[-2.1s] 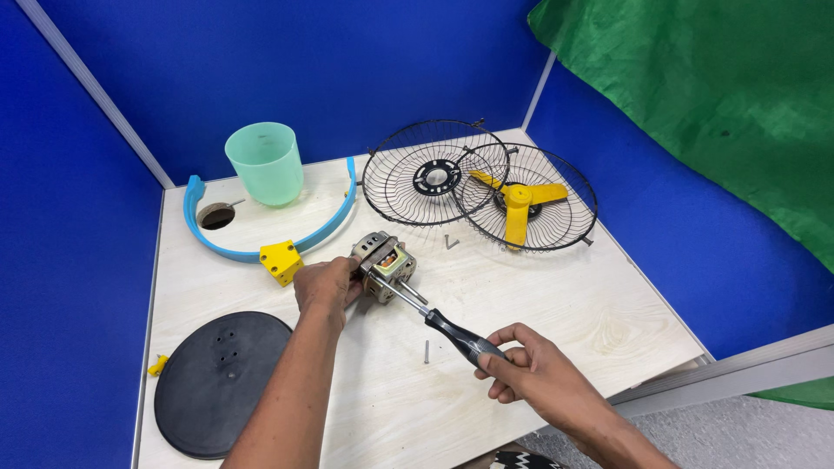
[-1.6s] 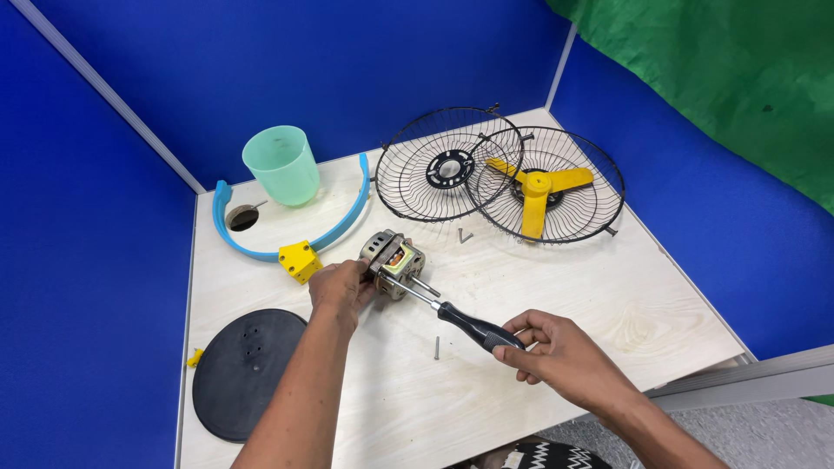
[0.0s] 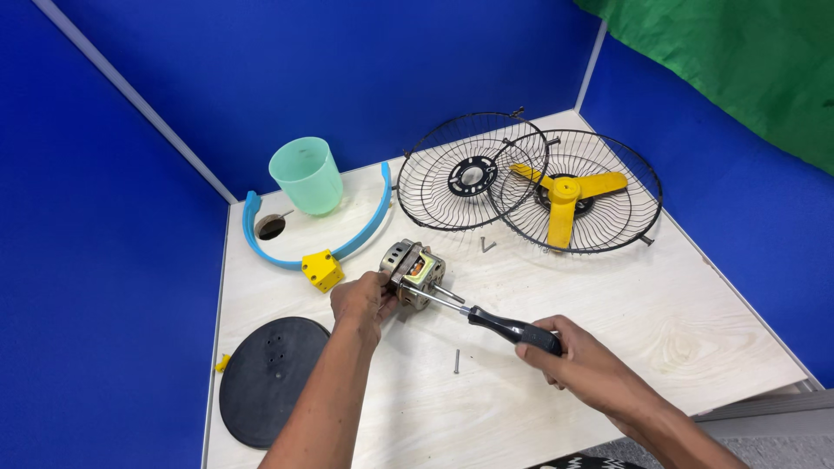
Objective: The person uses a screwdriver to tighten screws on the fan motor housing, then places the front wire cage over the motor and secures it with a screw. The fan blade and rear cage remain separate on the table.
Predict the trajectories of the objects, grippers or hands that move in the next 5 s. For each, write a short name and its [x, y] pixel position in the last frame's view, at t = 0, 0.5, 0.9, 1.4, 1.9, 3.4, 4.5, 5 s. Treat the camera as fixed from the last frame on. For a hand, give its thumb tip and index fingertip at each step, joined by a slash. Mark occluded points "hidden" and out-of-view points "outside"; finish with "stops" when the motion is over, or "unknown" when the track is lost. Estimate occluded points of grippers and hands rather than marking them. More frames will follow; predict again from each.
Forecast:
black-handled screwdriver: [482, 318] [482, 321] [482, 321] [477, 324] [474, 325] [479, 326] [474, 334] [474, 318]
right hand: [523, 349]/[535, 355] [525, 363]/[537, 358] [517, 367]/[529, 365] [517, 360]/[532, 351] [511, 347]/[512, 349] [507, 365]/[519, 355] [506, 382]/[522, 372] [521, 328]/[516, 346]

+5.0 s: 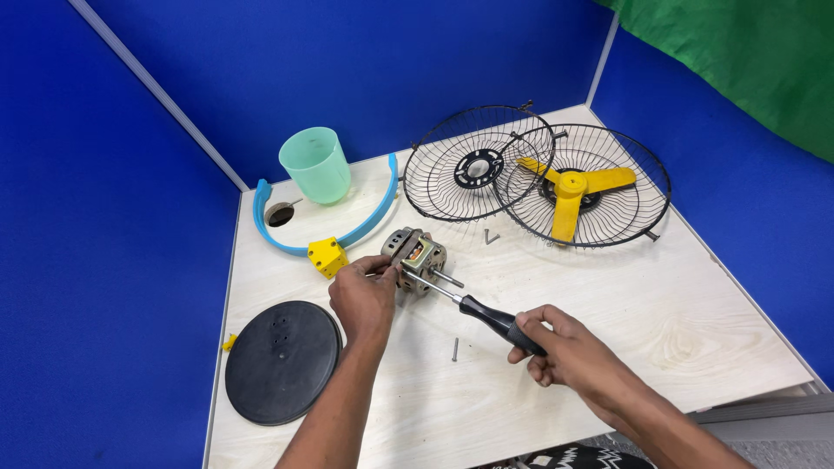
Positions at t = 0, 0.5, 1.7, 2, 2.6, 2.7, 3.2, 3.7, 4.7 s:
right hand: [519, 316]/[515, 335] [516, 329]/[526, 325] [512, 322]/[526, 342] [525, 314]/[528, 323] [530, 300]/[527, 334] [533, 306]/[525, 340] [523, 310]/[522, 347] [527, 306]/[516, 351] [516, 341]/[528, 353]

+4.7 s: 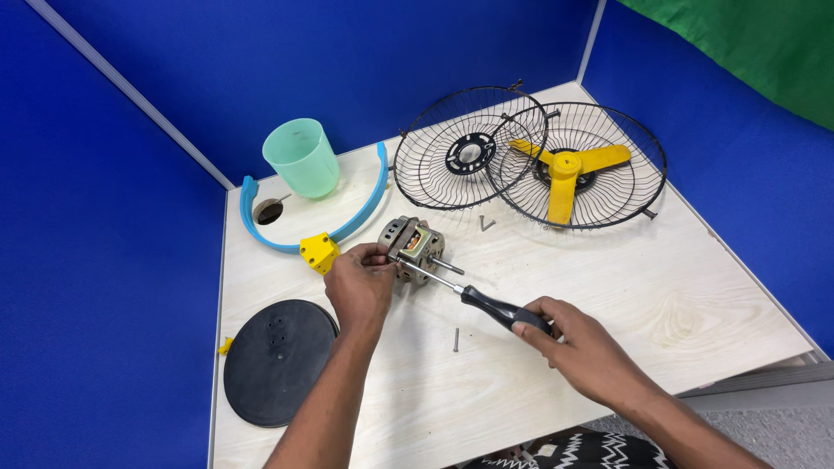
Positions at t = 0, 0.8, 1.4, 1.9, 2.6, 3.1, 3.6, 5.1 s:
right hand: [517, 329]/[529, 340] [524, 308]/[521, 332] [521, 319]/[516, 344] [515, 306]/[514, 331] [516, 306]/[519, 332] [517, 309]/[518, 332] [512, 313]/[509, 333] [506, 320]/[510, 336]

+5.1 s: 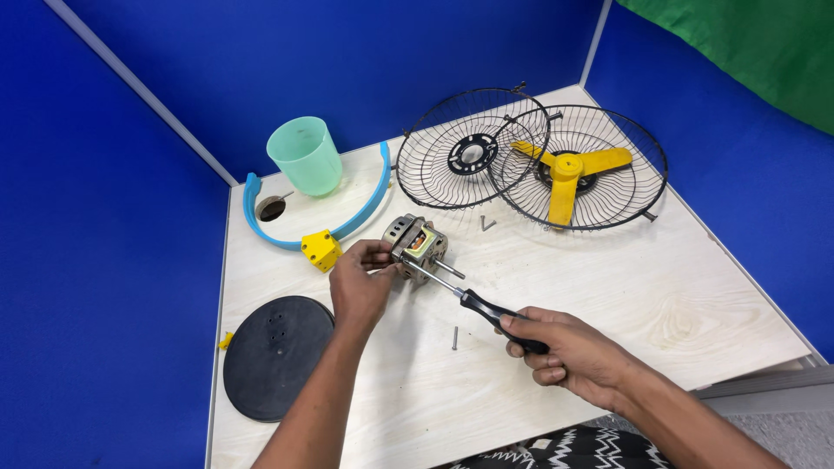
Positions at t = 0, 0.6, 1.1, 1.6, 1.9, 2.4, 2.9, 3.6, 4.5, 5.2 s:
black-handled screwdriver: [473, 301] [485, 300] [494, 288] [492, 292] [493, 289] [498, 284] [500, 285] [495, 284] [502, 277] [504, 283]
metal fan motor: [416, 245] [415, 244] [409, 246] [392, 250] [393, 254] [389, 256] [377, 248] [382, 256] [367, 254] [408, 265]
left hand: [397, 268]/[388, 247] [431, 285]/[388, 244] [426, 274]/[382, 242] [406, 275]/[357, 250] [401, 284]/[366, 259] [395, 292]/[364, 265] [379, 265]/[379, 267] [387, 279]/[377, 275] [362, 252]/[376, 280] [405, 269]/[413, 287]
right hand: [507, 321]/[511, 337] [517, 320]/[525, 340] [524, 311]/[529, 332] [522, 314]/[527, 334] [524, 312]/[526, 332] [528, 306]/[531, 328] [529, 305]/[530, 327] [525, 305]/[527, 330] [530, 299]/[533, 320] [533, 308]/[535, 329]

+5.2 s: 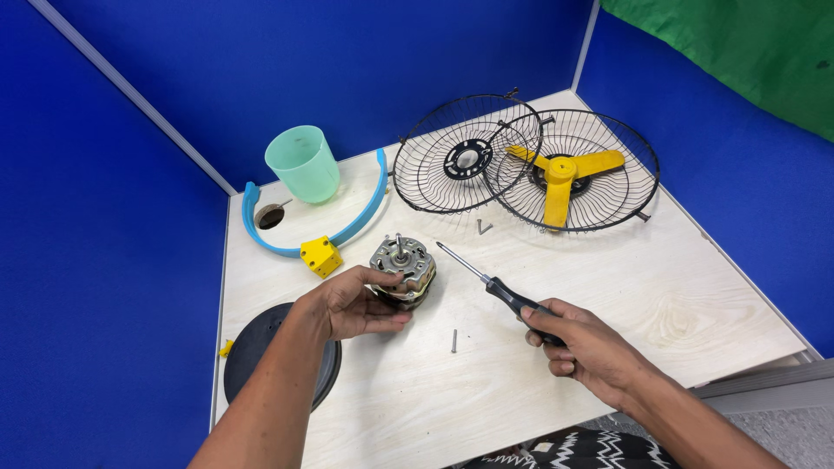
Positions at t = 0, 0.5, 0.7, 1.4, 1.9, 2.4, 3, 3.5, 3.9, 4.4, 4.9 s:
black-handled screwdriver: [498, 287] [493, 290] [493, 290] [499, 274] [479, 285] [462, 291] [451, 284] [456, 257] [446, 247] [462, 233] [480, 230]
metal fan motor: [403, 271] [407, 270] [410, 269] [412, 267] [400, 272] [395, 266] [385, 262] [384, 263] [380, 269] [398, 264] [406, 262]
left hand: [400, 275]/[408, 293] [403, 279]/[406, 294] [409, 280]/[409, 293] [395, 296]/[382, 293] [407, 280]/[370, 245] [394, 277]/[383, 256] [393, 274]/[376, 256] [392, 269]/[370, 255] [387, 274]/[366, 262] [405, 273]/[384, 257] [418, 272]/[376, 239]
right hand: [527, 310]/[529, 331] [521, 310]/[525, 333] [520, 310]/[524, 331] [528, 304]/[530, 318] [510, 306]/[510, 327] [491, 316]/[489, 334] [480, 306]/[474, 323] [485, 279]/[477, 296] [473, 269]/[471, 289] [486, 255]/[476, 271] [501, 256]/[489, 272]

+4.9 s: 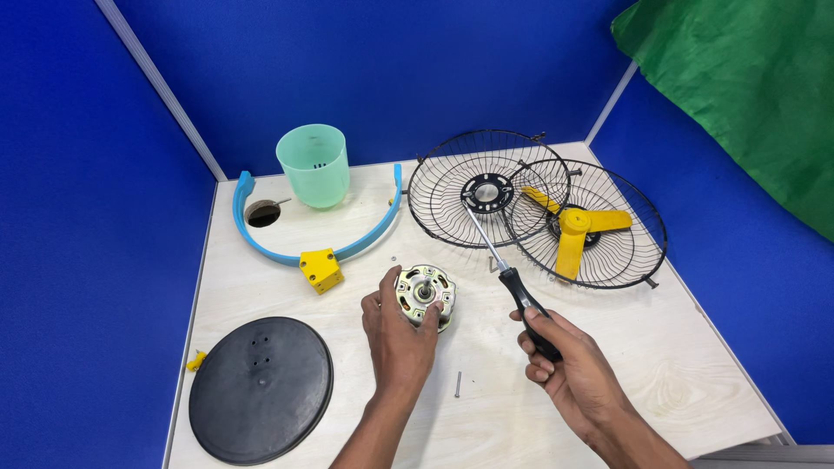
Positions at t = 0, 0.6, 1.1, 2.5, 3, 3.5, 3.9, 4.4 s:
black-handled screwdriver: [511, 279] [517, 285] [536, 294] [544, 286] [546, 290] [512, 309] stops
black wire fan cage with open hub: [486, 191] [486, 191] [488, 193] [481, 144] [496, 93] [444, 198] [403, 193] [422, 267]
left hand: [437, 310]/[396, 268] [386, 276]/[378, 253] [434, 218]/[429, 227] [426, 188]/[432, 202] [437, 178]/[447, 183] [362, 249]/[368, 241] [336, 276]/[347, 269] [329, 325]/[341, 316]
right hand: [532, 311]/[512, 322] [540, 315]/[520, 331] [558, 329]/[535, 342] [566, 325]/[542, 326] [566, 329]/[543, 329] [526, 338]/[522, 353] stops

